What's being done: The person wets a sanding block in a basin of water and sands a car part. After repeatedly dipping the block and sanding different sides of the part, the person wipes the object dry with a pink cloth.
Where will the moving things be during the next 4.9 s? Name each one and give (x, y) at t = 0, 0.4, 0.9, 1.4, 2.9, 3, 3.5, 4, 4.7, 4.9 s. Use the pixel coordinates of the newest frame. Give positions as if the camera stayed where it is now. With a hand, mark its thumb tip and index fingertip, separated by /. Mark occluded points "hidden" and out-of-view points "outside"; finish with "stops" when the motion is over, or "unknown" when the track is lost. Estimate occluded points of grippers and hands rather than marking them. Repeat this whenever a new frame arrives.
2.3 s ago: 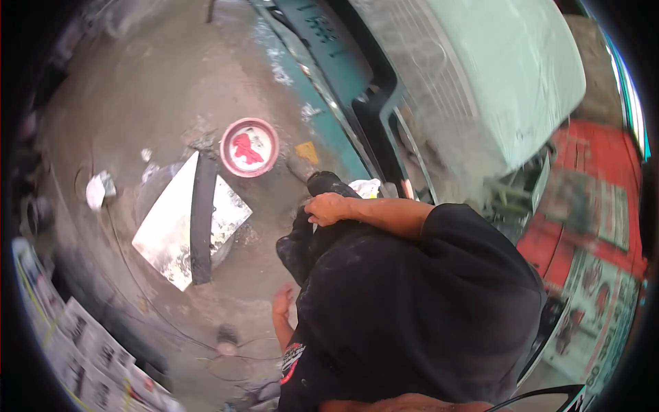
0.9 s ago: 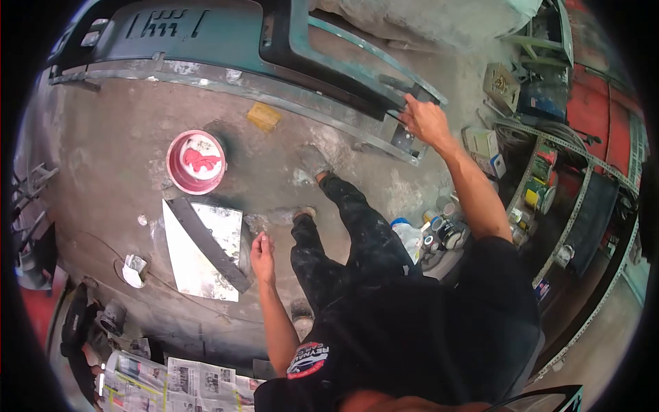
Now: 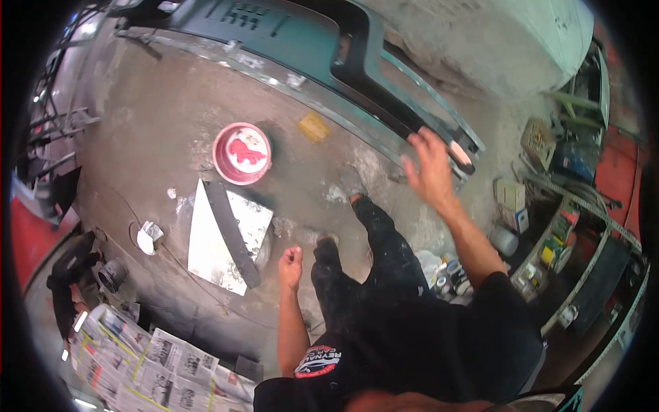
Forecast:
long curved black car trim panel: (231, 233) (231, 233) (231, 233) (231, 233) (231, 240) (231, 236) (231, 218) (225, 215) stops
folded yellow-backed sandpaper: hidden hidden hidden hidden hidden hidden (257, 160) (250, 164) (239, 169) (254, 150)
pink cloth: (245, 152) (245, 152) (245, 152) (254, 135) hidden (255, 178) stops
left hand: (296, 243)/(299, 247) (287, 284)/(291, 290) (253, 298)/(249, 296) (246, 263)/(229, 265) (245, 287)/(240, 287) (245, 287)/(241, 287) (247, 285)/(248, 289) (244, 248)/(226, 250) stops
right hand: (405, 157)/(413, 134) (356, 257)/(358, 243) (261, 223)/(261, 212) (252, 129)/(250, 125) (250, 152)/(250, 147) (244, 168)/(247, 163) (245, 150)/(244, 149) (262, 157)/(262, 150) (239, 157)/(238, 159) (261, 144)/(264, 139)

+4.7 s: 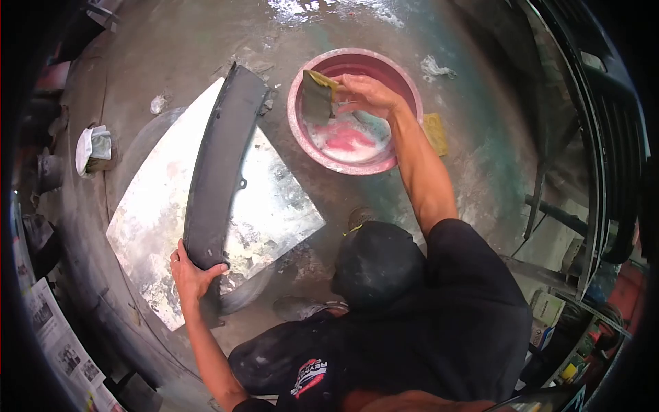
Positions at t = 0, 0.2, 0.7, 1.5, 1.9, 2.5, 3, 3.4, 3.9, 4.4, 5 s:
long curved black car trim panel: (216, 173) (216, 174) (214, 180) (215, 175) (211, 181) (209, 201) (209, 197) stops
folded yellow-backed sandpaper: (318, 96) (333, 104) (328, 103) (355, 83) (348, 61) (348, 83) (348, 100) (313, 90) (252, 78) (224, 118) (213, 118)
grey-green sandpaper sheet: hidden hidden hidden (378, 118) (347, 138) (347, 138) (347, 138) (347, 138) hidden hidden hidden
left hand: (225, 268)/(178, 238) (223, 268)/(180, 237) (224, 267)/(178, 237) (219, 267)/(175, 239) (204, 255)/(178, 241) (207, 263)/(185, 263) (212, 245)/(175, 228) (230, 243)/(186, 220) (230, 238)/(186, 220) (234, 231)/(186, 220) (233, 230)/(187, 220)
right hand: (343, 71)/(328, 79) (353, 103)/(360, 100) (342, 116)/(340, 114) (360, 56)/(358, 56) (352, 67)/(348, 57) (336, 115)/(341, 110) (352, 111)/(347, 110) (353, 127)/(356, 127) (253, 84)/(239, 69) (221, 152)/(203, 144) (206, 119)/(199, 114)

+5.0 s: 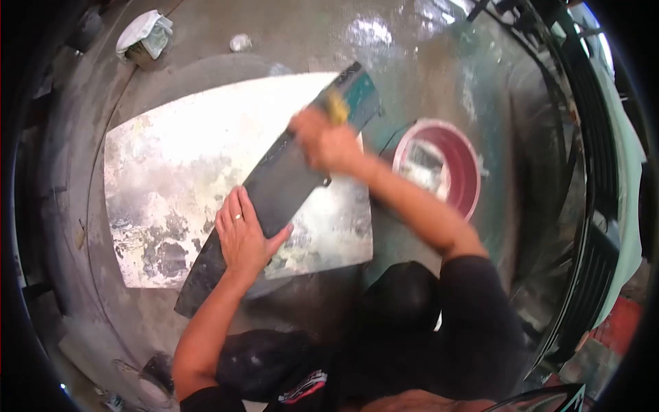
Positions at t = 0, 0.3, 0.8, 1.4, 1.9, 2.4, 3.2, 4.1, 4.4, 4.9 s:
long curved black car trim panel: (285, 175) (278, 178) (293, 168) (290, 151) (296, 164) (282, 173) (299, 166) (295, 171) (297, 169) (299, 164)
folded yellow-backed sandpaper: (334, 107) (295, 163) (401, 106) (404, 104) (416, 112) (333, 165) (392, 90) (385, 67) (381, 74) (388, 61)
left hand: (283, 224)/(241, 186) (282, 226)/(244, 181) (279, 230)/(251, 176) (270, 230)/(244, 187) (277, 227)/(253, 176) (280, 228)/(254, 175) (295, 221)/(263, 178) stops
right hand: (327, 103)/(322, 92) (280, 198)/(266, 186) (357, 124)/(357, 109) (364, 108)/(371, 88) (379, 104)/(386, 94) (312, 206)/(299, 186) (352, 89)/(357, 69) (348, 69)/(350, 52) (340, 74)/(346, 57) (355, 72)/(354, 57)

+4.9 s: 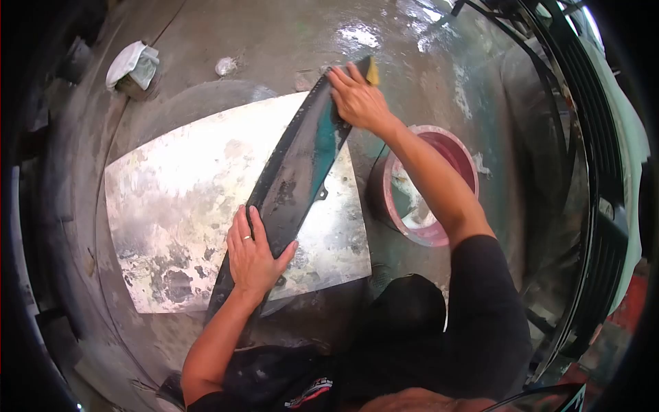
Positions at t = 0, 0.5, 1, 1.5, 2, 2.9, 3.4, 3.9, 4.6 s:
long curved black car trim panel: (288, 187) (291, 187) (285, 195) (284, 195) (281, 194) (281, 193) (284, 191) (275, 199) (292, 187)
folded yellow-backed sandpaper: (368, 71) (356, 95) (357, 69) (359, 81) (320, 147) (332, 129) (358, 74) (303, 142) (477, 130)
left hand: (290, 241)/(251, 206) (292, 240)/(252, 203) (290, 242)/(249, 206) (291, 242)/(249, 207) (291, 243)/(249, 207) (291, 243)/(248, 205) (293, 243)/(249, 206) (292, 243)/(248, 205) (279, 240)/(262, 223)
right hand: (335, 88)/(333, 72) (316, 105)/(324, 86) (318, 78)/(320, 75) (317, 94)/(320, 77) (292, 185)/(284, 164) (301, 155)/(295, 133) (317, 92)/(316, 84) (296, 137)/(292, 128) (450, 119)/(446, 111)

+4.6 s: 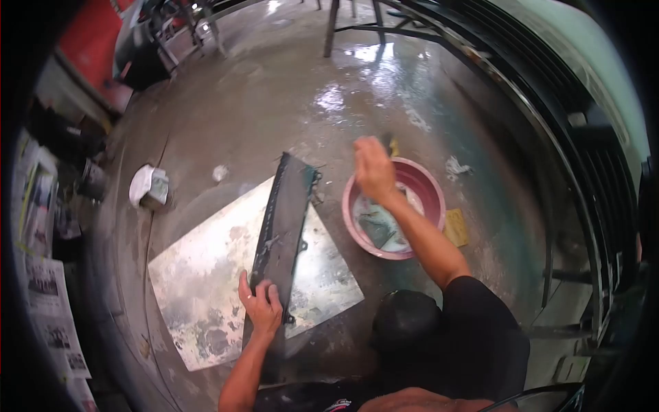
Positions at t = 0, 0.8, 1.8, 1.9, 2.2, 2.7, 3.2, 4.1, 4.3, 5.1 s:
long curved black car trim panel: (277, 247) (287, 238) (287, 238) (287, 248) (280, 242) (267, 277) (255, 237) (265, 254) stops
folded yellow-backed sandpaper: (389, 145) (408, 151) (408, 150) (408, 149) (408, 149) (389, 190) (351, 189) (273, 189) (290, 156) (279, 246)
left hand: (278, 288)/(262, 277) (383, 210)/(380, 212) (323, 164)/(312, 157) (294, 176)/(277, 162) (297, 235)/(284, 212) (281, 339)/(252, 308) (264, 289)/(245, 256) (263, 315)/(224, 299) stops
right hand: (361, 151)/(358, 145) (388, 148)/(393, 157) (388, 148)/(392, 156) (388, 147)/(392, 155) (388, 148)/(392, 155) (372, 199)/(379, 203) (375, 222)/(373, 215) (271, 217)/(260, 209) (271, 187)/(265, 179) (275, 255)/(257, 243)

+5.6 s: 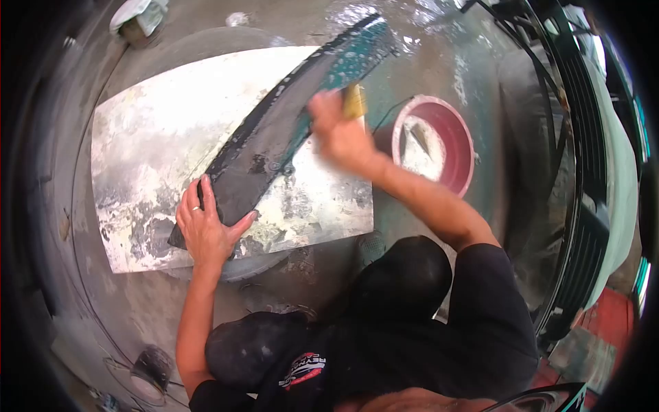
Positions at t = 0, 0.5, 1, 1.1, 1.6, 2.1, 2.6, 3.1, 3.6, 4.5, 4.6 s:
long curved black car trim panel: (276, 126) (280, 125) (277, 122) (280, 119) (260, 144) (269, 128) (295, 121) (271, 85) (259, 149) (282, 169) (280, 166)
folded yellow-backed sandpaper: (352, 101) (386, 73) (326, 94) (373, 55) (311, 68) (373, 63) (348, 127) (344, 53) (359, 54) (449, 128) (440, 113)
left hand: (248, 210)/(204, 174) (248, 214)/(210, 175) (248, 213)/(223, 174) (250, 213)/(215, 173) (244, 212)/(180, 178) (249, 211)/(194, 175) (301, 222)/(269, 196) (207, 182)/(158, 150) (214, 218)/(195, 208) (276, 182)/(246, 177) (274, 181)/(247, 161)
right hand: (323, 127)/(315, 92) (337, 100)/(337, 80) (314, 102)/(308, 77) (333, 65)/(329, 44) (282, 104)/(276, 89) (326, 72)/(324, 53) (344, 116)/(328, 122) (327, 87)/(311, 73) (337, 93)/(328, 83) (443, 132)/(445, 118) (437, 119)/(442, 96)

